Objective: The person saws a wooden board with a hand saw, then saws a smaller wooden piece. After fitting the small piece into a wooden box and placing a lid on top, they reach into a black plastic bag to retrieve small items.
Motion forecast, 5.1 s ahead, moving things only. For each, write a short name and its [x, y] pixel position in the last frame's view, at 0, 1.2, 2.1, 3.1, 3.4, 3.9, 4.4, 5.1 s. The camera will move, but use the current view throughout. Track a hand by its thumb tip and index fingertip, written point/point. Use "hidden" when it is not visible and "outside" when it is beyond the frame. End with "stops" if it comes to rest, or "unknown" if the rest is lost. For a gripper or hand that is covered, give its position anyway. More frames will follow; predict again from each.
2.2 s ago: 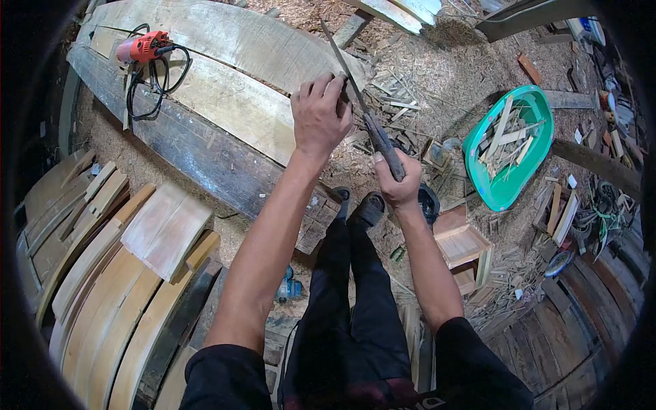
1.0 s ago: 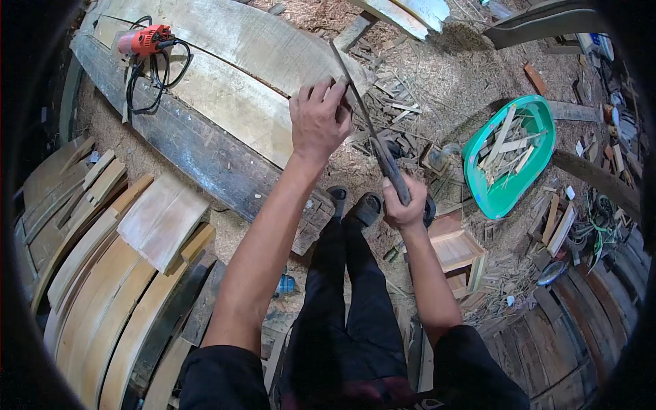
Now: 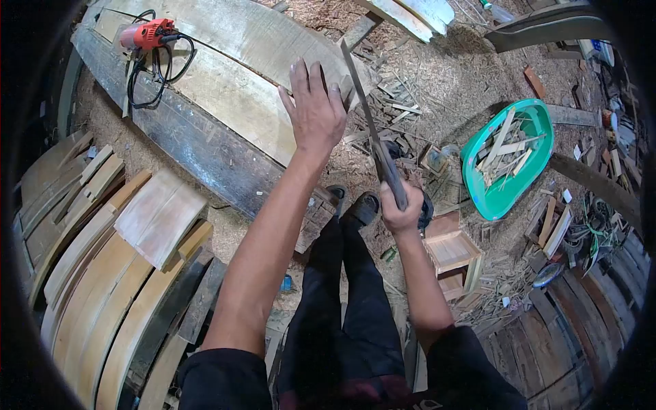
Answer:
hand saw with dark handle: [373, 133] [366, 105] [363, 99] [379, 124] [375, 110] [383, 131] [388, 110] [373, 91]
right hand: [383, 183]/[383, 190] [377, 153]/[381, 167] [375, 146]/[379, 157] [382, 171]/[382, 184] [378, 162]/[378, 171] [386, 180]/[385, 190] [389, 163]/[390, 174] [375, 138]/[375, 146]

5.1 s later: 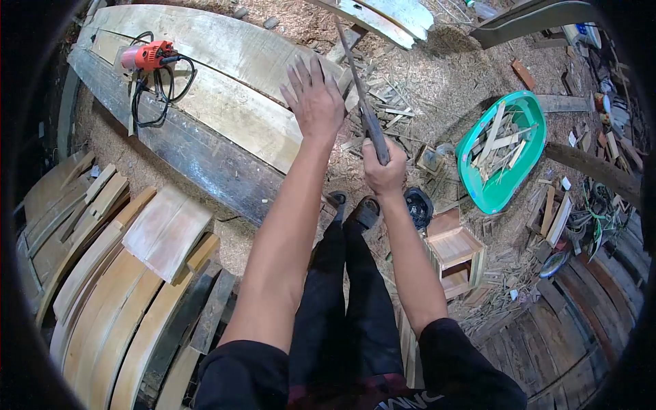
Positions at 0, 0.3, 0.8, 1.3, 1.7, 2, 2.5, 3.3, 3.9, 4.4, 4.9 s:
hand saw with dark handle: [362, 99] [364, 98] [364, 66] [368, 117] [366, 100] [370, 70] [371, 128] [364, 100] [370, 126] [365, 102] [377, 95]
right hand: [367, 143]/[368, 150] [370, 145]/[375, 153] [370, 118]/[374, 129] [379, 168]/[382, 176] [373, 146]/[378, 157] [376, 121]/[382, 137] [379, 172]/[386, 187] [375, 150]/[380, 162] [376, 173]/[382, 187] [370, 149]/[375, 162] [381, 144]/[386, 157]

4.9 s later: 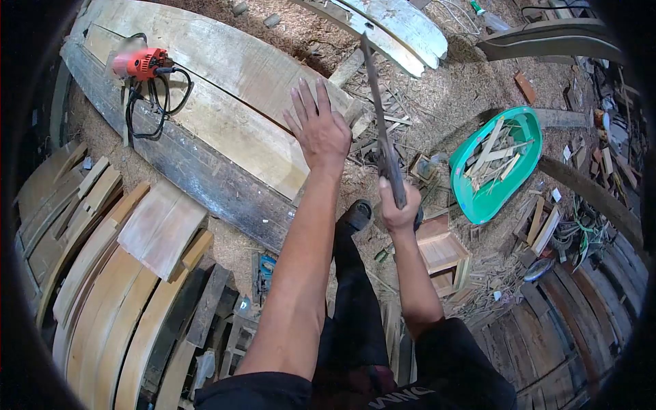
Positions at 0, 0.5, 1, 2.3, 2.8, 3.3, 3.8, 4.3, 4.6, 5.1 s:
hand saw with dark handle: [381, 129] [372, 155] [371, 148] [372, 127] [373, 157] [373, 159] [371, 125] [377, 173] [377, 154] [372, 136]
left hand: [334, 108]/[317, 80] [347, 121]/[339, 93] [346, 131]/[356, 107] [350, 123]/[335, 91] [349, 123]/[335, 91] unknown
right hand: [381, 180]/[384, 191] [371, 202]/[377, 213] [375, 195]/[379, 208] [376, 177]/[377, 192] [375, 209]/[377, 220] [378, 213]/[377, 220] [377, 181]/[377, 194] [378, 213]/[380, 224] [381, 206]/[379, 213] [376, 183]/[378, 194]

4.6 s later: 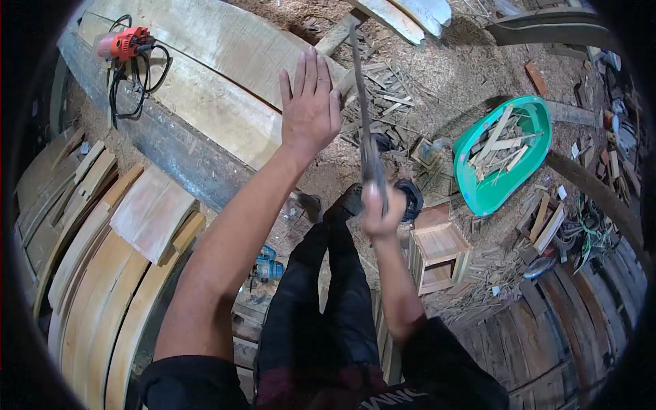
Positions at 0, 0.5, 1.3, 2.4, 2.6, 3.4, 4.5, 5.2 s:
hand saw with dark handle: [366, 128] [360, 107] [369, 147] [366, 138] [362, 119] [359, 92] [366, 129] [364, 118]
left hand: [334, 92]/[318, 57] [334, 91]/[314, 55] [317, 76]/[279, 52] unknown
right hand: [369, 189]/[368, 198] [364, 161]/[367, 176] [375, 201]/[378, 216] [370, 195]/[375, 210] [367, 171]/[369, 184] [365, 154]/[365, 171] [372, 180]/[375, 192] [366, 181]/[367, 189]

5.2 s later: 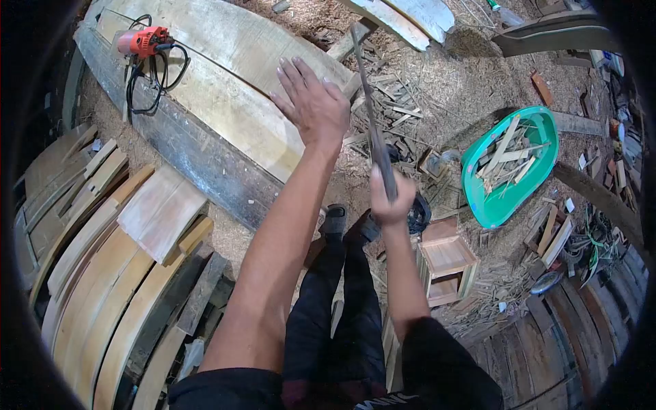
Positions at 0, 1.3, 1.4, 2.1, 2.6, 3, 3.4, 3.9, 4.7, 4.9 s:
hand saw with dark handle: [372, 121] [376, 136] [371, 127] [372, 132] [363, 133] [362, 137] [362, 120] [369, 169] [374, 127] [375, 125]
left hand: [329, 82]/[293, 60] [327, 78]/[295, 57] [330, 83]/[297, 62] [346, 116]/[345, 96] [332, 85]/[308, 64] [323, 82]/[296, 60] [323, 82]/[297, 59] [322, 82]/[296, 60] [334, 89]/[307, 64] [337, 89]/[309, 66]
right hand: [373, 183]/[374, 191] [375, 188]/[379, 203] [370, 178]/[374, 192] [371, 182]/[369, 193] [360, 181]/[364, 198] [358, 187]/[362, 203] [361, 173]/[365, 187] [366, 212]/[367, 223] [372, 180]/[375, 195] [372, 180]/[374, 196]

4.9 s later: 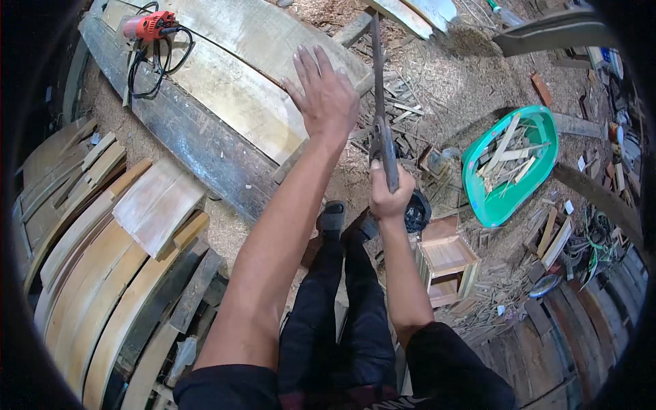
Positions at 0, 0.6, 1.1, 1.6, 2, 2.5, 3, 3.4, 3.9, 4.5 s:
hand saw with dark handle: [379, 108] [363, 132] [372, 135] [362, 123] [361, 102] [367, 149] [359, 98] [360, 108] [360, 110] [363, 62]
left hand: [341, 71]/[315, 48] [318, 68]/[292, 49] [317, 69]/[287, 50] [315, 71]/[289, 49] [316, 72]/[288, 47] [315, 72]/[289, 47] [316, 73]/[289, 49] [313, 70]/[287, 47] [312, 64]/[284, 46] [312, 63]/[284, 44]
right hand: [375, 164]/[377, 180] [362, 184]/[364, 195] [371, 186]/[370, 193] [362, 180]/[370, 198] [362, 155]/[368, 174] [363, 187]/[368, 205] [363, 151]/[366, 169] [365, 164]/[371, 181] [364, 167]/[365, 174] [366, 119]/[369, 136]

